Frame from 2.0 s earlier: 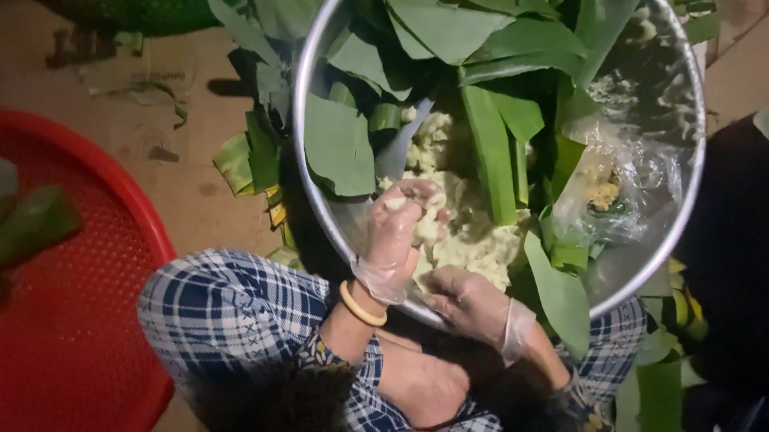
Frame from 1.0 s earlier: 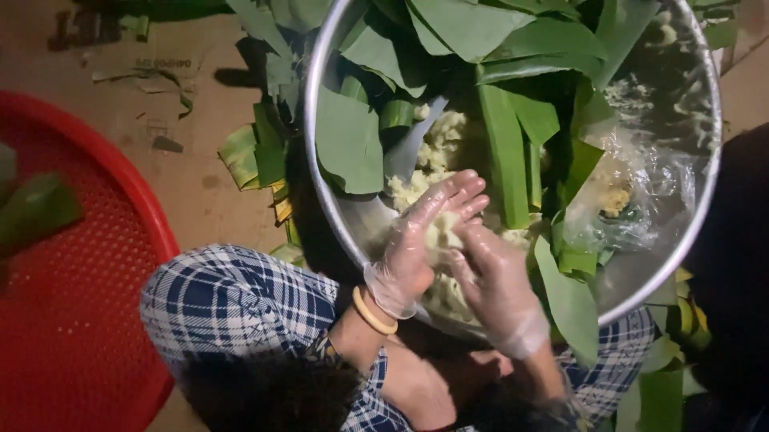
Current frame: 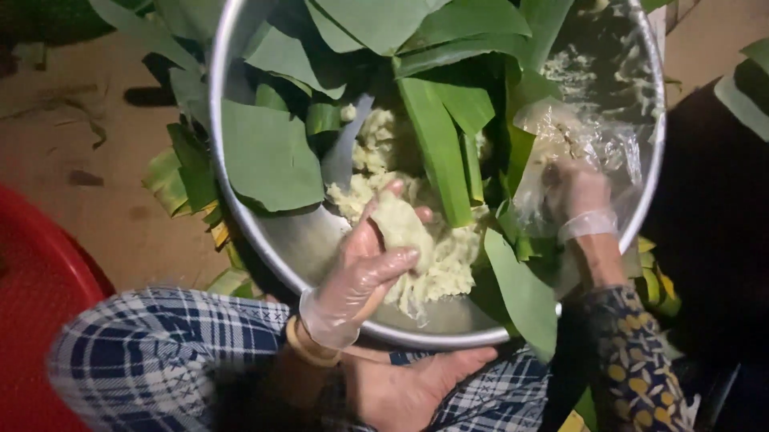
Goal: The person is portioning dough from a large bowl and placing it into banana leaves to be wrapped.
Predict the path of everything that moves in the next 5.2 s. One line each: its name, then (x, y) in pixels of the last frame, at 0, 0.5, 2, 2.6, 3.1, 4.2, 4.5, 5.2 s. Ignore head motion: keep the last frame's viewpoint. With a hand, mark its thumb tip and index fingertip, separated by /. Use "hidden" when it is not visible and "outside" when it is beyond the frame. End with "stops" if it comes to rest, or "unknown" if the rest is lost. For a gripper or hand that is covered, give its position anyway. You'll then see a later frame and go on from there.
pale dough portion: (402, 228) (405, 225) (347, 200) (354, 206) (352, 219) (359, 295) (392, 253) (382, 258)
left hand: (419, 255)/(403, 183) (435, 253)/(412, 182) (291, 186)/(335, 156) (301, 191)/(351, 168) (326, 203)/(362, 179) (339, 289)/(355, 198) (380, 222)/(404, 207) (399, 233)/(412, 217)
right hand: (552, 187)/(549, 181) (544, 179)/(549, 175) (394, 276)/(403, 271) (444, 329)/(432, 319) (363, 257)/(362, 214) (336, 357)/(368, 243) (392, 242)/(412, 184) (392, 257)/(392, 244)

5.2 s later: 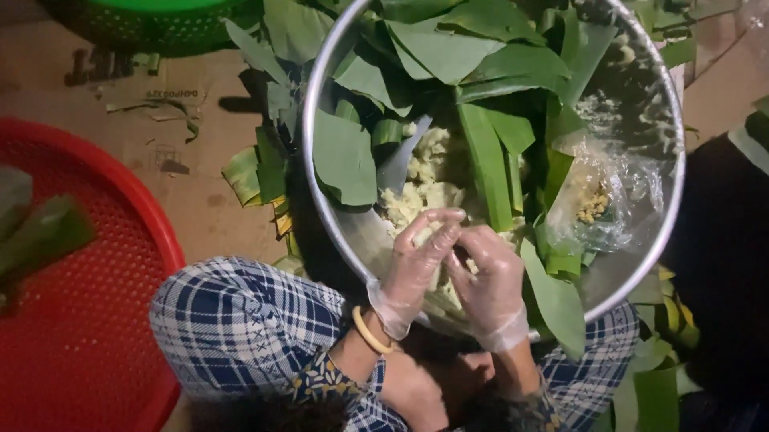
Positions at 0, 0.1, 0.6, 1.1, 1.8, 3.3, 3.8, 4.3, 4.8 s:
pale dough portion: (435, 246) (434, 245) (437, 260) (416, 247) (435, 277) (440, 255) (439, 267) (510, 270) (474, 275)
left hand: (456, 223)/(464, 213) (455, 225)/(458, 217) (453, 234)/(465, 227) (426, 228)/(437, 208) (413, 214)/(467, 202) (424, 207)/(459, 209) (449, 247)/(459, 224) (472, 247)/(498, 215) (459, 231)/(489, 230)
right hand: (442, 248)/(444, 236) (440, 239)/(439, 233) (450, 264)/(458, 251) (483, 290)/(483, 261) (428, 265)/(437, 248) (455, 261)/(453, 218) (567, 376)/(627, 313) (514, 259)/(514, 232) (459, 274)/(458, 245)

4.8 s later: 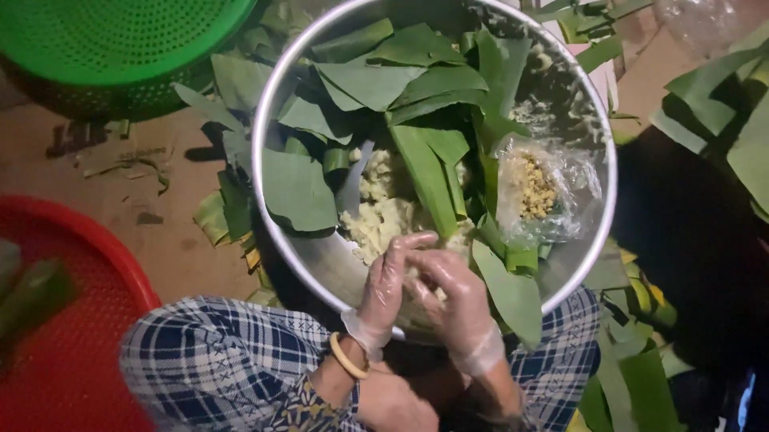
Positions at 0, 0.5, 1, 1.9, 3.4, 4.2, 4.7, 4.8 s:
pale dough portion: (424, 282) (398, 276) (473, 288) (494, 279) (400, 264) (398, 271) hidden hidden
gray-green banana leaf piece: (298, 190) (298, 190) (298, 190) (403, 212) (416, 240) (422, 257) (404, 246) (401, 243)
left hand: (397, 242)/(435, 239) (409, 263)/(416, 236) (409, 252)/(421, 218) (407, 187)/(385, 156) (385, 247)/(390, 227) (392, 228)/(390, 228) (411, 221)/(405, 213) (410, 225)/(401, 209)
right hand: (414, 283)/(407, 256) (442, 285)/(452, 236) (475, 271)/(470, 260) (490, 267)/(495, 244) (408, 278)/(401, 243) (437, 266)/(467, 216) (415, 263)/(421, 240) (410, 262)/(413, 234)

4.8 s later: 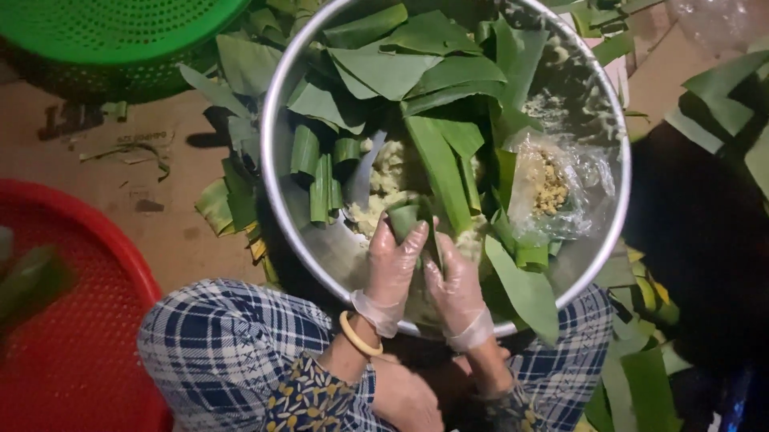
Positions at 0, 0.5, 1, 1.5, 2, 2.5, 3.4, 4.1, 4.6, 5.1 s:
gray-green banana leaf piece: (415, 238) (410, 239) (427, 237) (426, 230) (417, 226) (405, 270) (276, 268) (14, 367) stops
yellow-edged banana leaf piece: (524, 290) (524, 290) (524, 290) (524, 290) (524, 290) (524, 290) (524, 290) (497, 208) (379, 105) (441, 125)
left hand: (429, 220)/(418, 203) (416, 207)/(402, 202) (394, 226)/(386, 222) (394, 213)/(397, 210) (417, 237)/(411, 219) (393, 214)/(408, 226) (234, 243)/(217, 244) (459, 242)/(451, 204) (407, 140)/(366, 144) (332, 173)/(326, 161)
right hand: (425, 258)/(427, 228) (421, 270)/(423, 253) (471, 256)/(473, 236) (444, 259)/(448, 254) (431, 273)/(444, 234) (403, 274)/(402, 239) (405, 307)/(411, 310) (541, 243)/(551, 221) (439, 290)/(436, 262) (436, 302)/(431, 299)

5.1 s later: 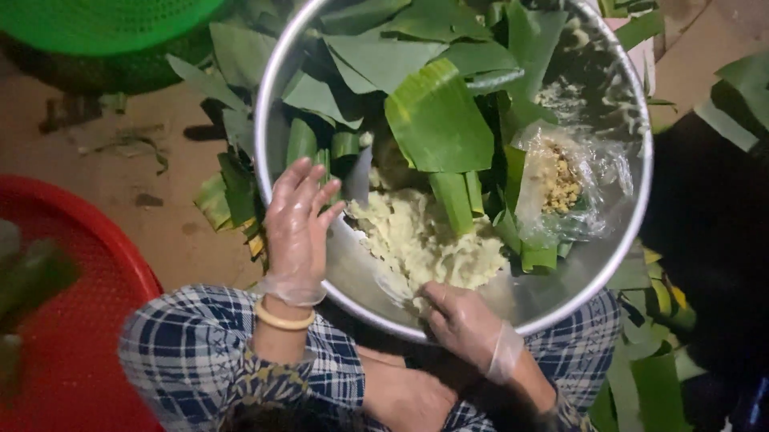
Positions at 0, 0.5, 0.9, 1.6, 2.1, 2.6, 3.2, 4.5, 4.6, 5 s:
pale dough portion: hidden hidden (434, 249) (406, 245) (388, 219) (402, 215) (410, 227) (426, 241) (436, 248) (427, 247)
left hand: (317, 177)/(314, 163) (340, 190)/(337, 171) (404, 218)/(436, 209) (409, 230)/(422, 201) (411, 233)/(394, 190) (380, 206)/(399, 198) (418, 231)/(413, 194) (417, 236)/(432, 206) (416, 234)/(424, 197) (409, 234)/(419, 197)
right hand: (432, 306)/(427, 304) (415, 317)/(421, 308) (419, 271)/(429, 216) (450, 260)/(445, 243) (445, 292)/(438, 272) (526, 180)/(530, 183) (579, 205)/(593, 198) (433, 249)/(431, 231) (440, 249)/(440, 227) (417, 272)/(446, 218)

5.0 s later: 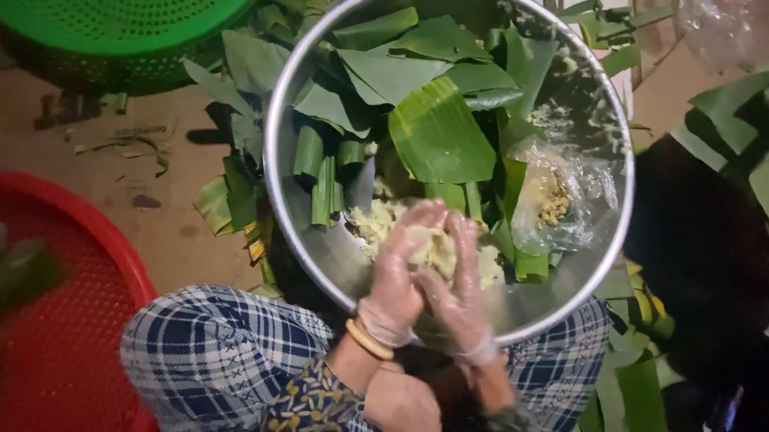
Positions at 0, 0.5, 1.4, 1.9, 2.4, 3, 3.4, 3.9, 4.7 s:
pale dough portion: (433, 248) (436, 261) (443, 287) (483, 278) (449, 262) (408, 243) (427, 251) (443, 252) hidden
yellow-edged banana leaf piece: (441, 133) (441, 133) (441, 133) (445, 144) (423, 220) (418, 236) (437, 251) (432, 270) (418, 273)
left hand: (416, 235)/(425, 200) (390, 232)/(408, 230) (415, 220)/(441, 223) (415, 144)/(378, 141) (399, 217)/(423, 198) (392, 214)/(407, 218) (405, 221)/(414, 213) (423, 219)/(441, 246) (402, 253)/(407, 220)
right hand: (422, 272)/(451, 221) (415, 250)/(415, 209) (427, 310)/(446, 244) (489, 280)/(485, 254) (415, 233)/(415, 192) (413, 277)/(416, 236) (427, 287)/(444, 220) (448, 243)/(458, 226) (415, 256)/(427, 213)

